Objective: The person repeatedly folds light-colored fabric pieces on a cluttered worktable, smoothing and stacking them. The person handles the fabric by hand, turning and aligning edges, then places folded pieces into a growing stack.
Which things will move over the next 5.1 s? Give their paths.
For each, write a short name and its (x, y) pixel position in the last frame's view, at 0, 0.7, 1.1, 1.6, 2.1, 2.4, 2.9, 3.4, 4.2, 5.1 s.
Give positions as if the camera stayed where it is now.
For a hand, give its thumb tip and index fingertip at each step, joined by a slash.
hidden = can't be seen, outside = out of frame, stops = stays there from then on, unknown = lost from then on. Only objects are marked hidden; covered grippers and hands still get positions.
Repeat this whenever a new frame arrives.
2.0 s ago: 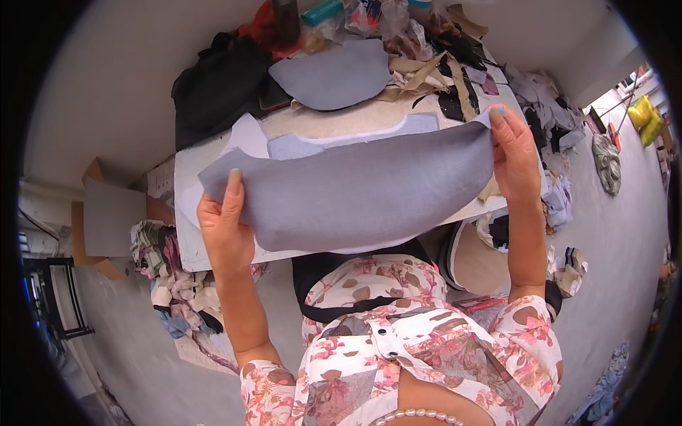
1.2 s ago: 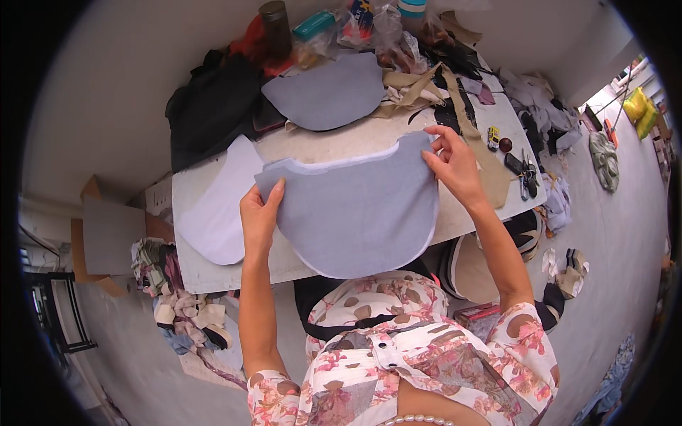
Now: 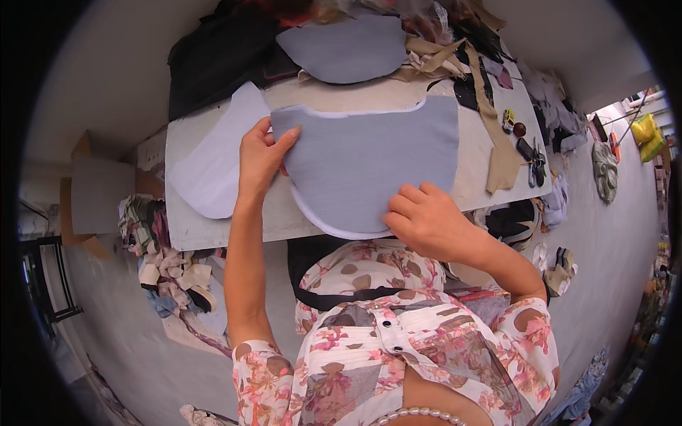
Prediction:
thin white interfacing piece: (215, 165) (215, 165) (215, 165) (215, 165) (215, 165) (215, 165) (215, 165) (237, 159) (252, 42) (223, 183)
left hand: (298, 130)/(292, 124) (289, 118)/(287, 122) (285, 120)/(282, 123) (264, 123)/(257, 117) (360, 167)/(352, 126) (362, 172)/(353, 128) (205, 180)/(204, 159) (175, 217)/(180, 207) (210, 192)/(191, 184) (175, 200)/(162, 196)
right hand: (402, 230)/(403, 224) (395, 238)/(395, 232) (385, 197)/(375, 160) (403, 185)/(406, 141) (396, 176)/(397, 130) (401, 177)/(401, 131) (376, 122)/(370, 113) (222, 183)/(223, 178) outside (260, 191)/(231, 153)

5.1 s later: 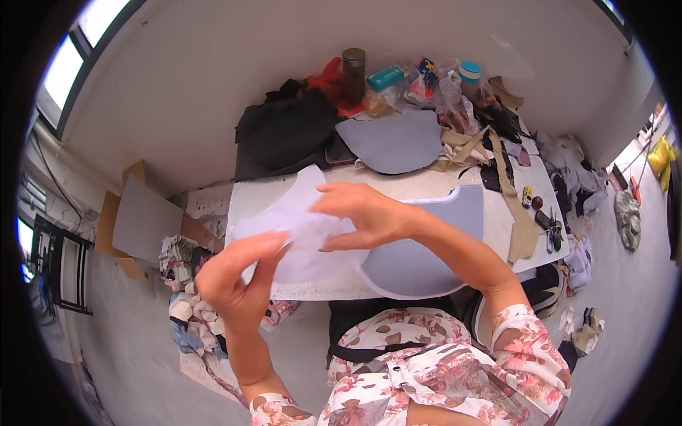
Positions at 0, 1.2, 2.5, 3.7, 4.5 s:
thin white interfacing piece: (309, 243) (411, 255) stops
left hand: (272, 248)/(267, 242) (343, 233)/(331, 216) (341, 224)/(330, 209) (382, 240)/(370, 208) (335, 159)/(345, 165)
right hand: (331, 254)/(312, 223) (474, 230)/(478, 206) (477, 208)/(478, 186) (439, 234)/(441, 200) (366, 145)/(367, 143)

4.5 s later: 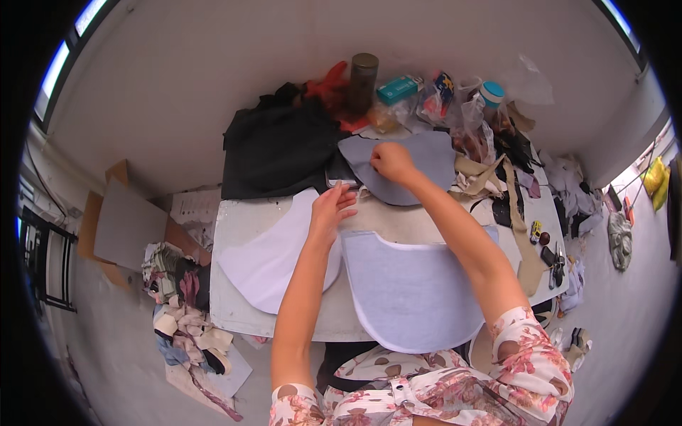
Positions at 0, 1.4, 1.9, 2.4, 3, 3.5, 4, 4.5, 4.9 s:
gray curved fabric piece: (403, 168) (444, 257) (432, 300) (441, 314) (420, 294) (418, 291) stops
thin white interfacing piece: (275, 259) (275, 259) (275, 259) (275, 259) (275, 259) (275, 259) (275, 259) (275, 259) (291, 256)
left hand: (341, 181)/(350, 187) (301, 213)/(314, 194) (327, 259)/(336, 246) (314, 276)/(322, 257) (350, 244)/(345, 250) (347, 245)/(337, 239) (397, 283)/(389, 245) (280, 284)/(275, 268) (220, 286)/(223, 277)
right hand: (374, 164)/(376, 163) (543, 208)/(528, 196) (519, 250)/(507, 244) (534, 267)/(521, 255) (483, 246)/(489, 236) (474, 244)/(489, 229) (443, 285)/(450, 245) (307, 272)/(308, 260) (272, 266)/(274, 264)

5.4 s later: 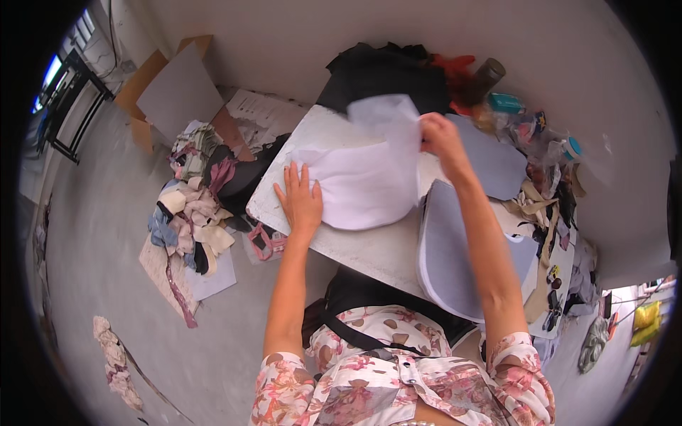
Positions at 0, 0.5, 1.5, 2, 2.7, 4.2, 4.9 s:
thin white interfacing piece: (386, 133) (472, 165) (467, 291) (463, 267) stops
left hand: (315, 185)/(303, 167) (393, 138)/(393, 116) (406, 212)/(403, 210) (419, 204)/(411, 204) (440, 220)/(445, 193) (395, 166)/(400, 158) (450, 128)/(447, 138)
right hand: (421, 124)/(413, 126) (477, 181)/(484, 173) (530, 291)/(532, 288) (522, 263)/(520, 265) (512, 263)/(541, 240) (477, 148)/(479, 147) (470, 137)/(468, 136)

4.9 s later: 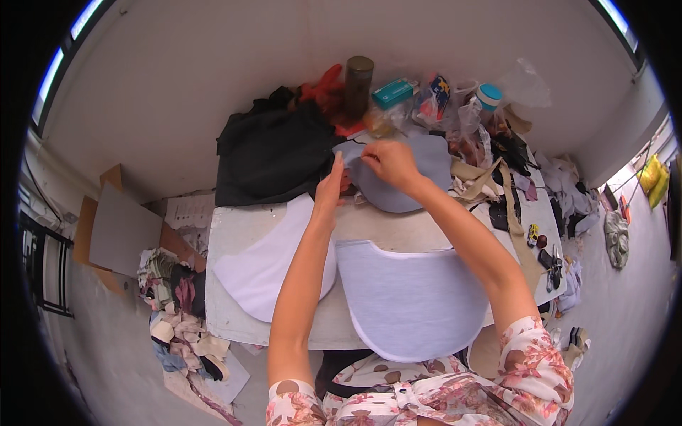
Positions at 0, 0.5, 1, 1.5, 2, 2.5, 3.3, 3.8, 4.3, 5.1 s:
gray curved fabric piece: (396, 174) (383, 184) (421, 196) (440, 317) (421, 306) (419, 304) (412, 311) stops
thin white interfacing piece: (272, 266) (272, 266) (272, 266) (272, 266) (272, 266) (272, 266) (272, 266) (282, 263) (266, 272) (276, 309)
left hand: (341, 164)/(346, 172) (346, 155)/(348, 144) (294, 163)/(303, 162) (305, 281)/(313, 260) (340, 259)/(342, 261) (343, 254)/(335, 254) (381, 287)/(366, 253) (222, 312)/(228, 305) (251, 286)/(234, 273) (251, 262)/(247, 251)
right hand: (366, 159)/(364, 158) (421, 171)/(415, 158) (502, 161)/(489, 148) (540, 246)/(523, 237) (493, 250)/(484, 248) (477, 249)/(486, 247) (450, 264)/(456, 236) (259, 285)/(261, 274) (266, 247)/(269, 247) (290, 292)/(274, 276)

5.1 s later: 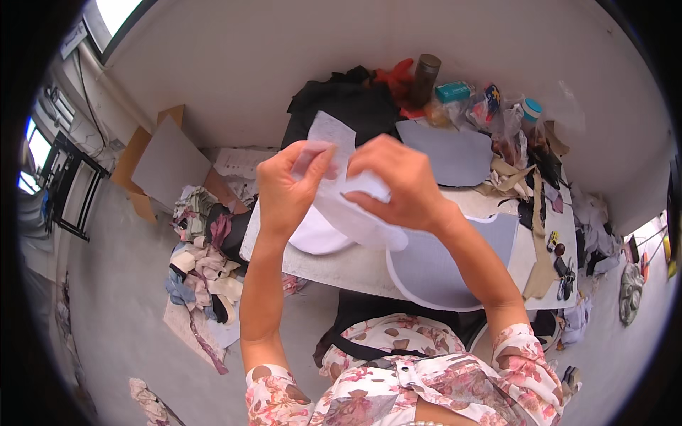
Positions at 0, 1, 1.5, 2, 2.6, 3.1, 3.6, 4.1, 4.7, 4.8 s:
thin white interfacing piece: (346, 192) (440, 282) (446, 263) (441, 261) stops
gray curved fabric piece: (450, 154) (450, 154) (450, 154) (450, 154) (450, 154) (450, 154) (444, 154) (429, 155) (461, 154) (467, 164)
left hand: (337, 156)/(331, 152) (355, 222)/(352, 223) (387, 211)/(381, 216) (385, 207)/(377, 211) (423, 243)/(418, 209) (390, 190)/(389, 179) (399, 137)/(400, 147) (407, 127)/(419, 116) (380, 101)/(383, 99) (378, 106)/(383, 103)
right hand: (357, 190)/(353, 167) (518, 265)/(526, 252) (506, 242)/(514, 226) (497, 238)/(513, 218) (463, 259)/(473, 224) (415, 145)/(424, 142) (420, 138)/(420, 136) (458, 154)/(455, 144) (532, 157)/(528, 152) (542, 164)/(538, 162)

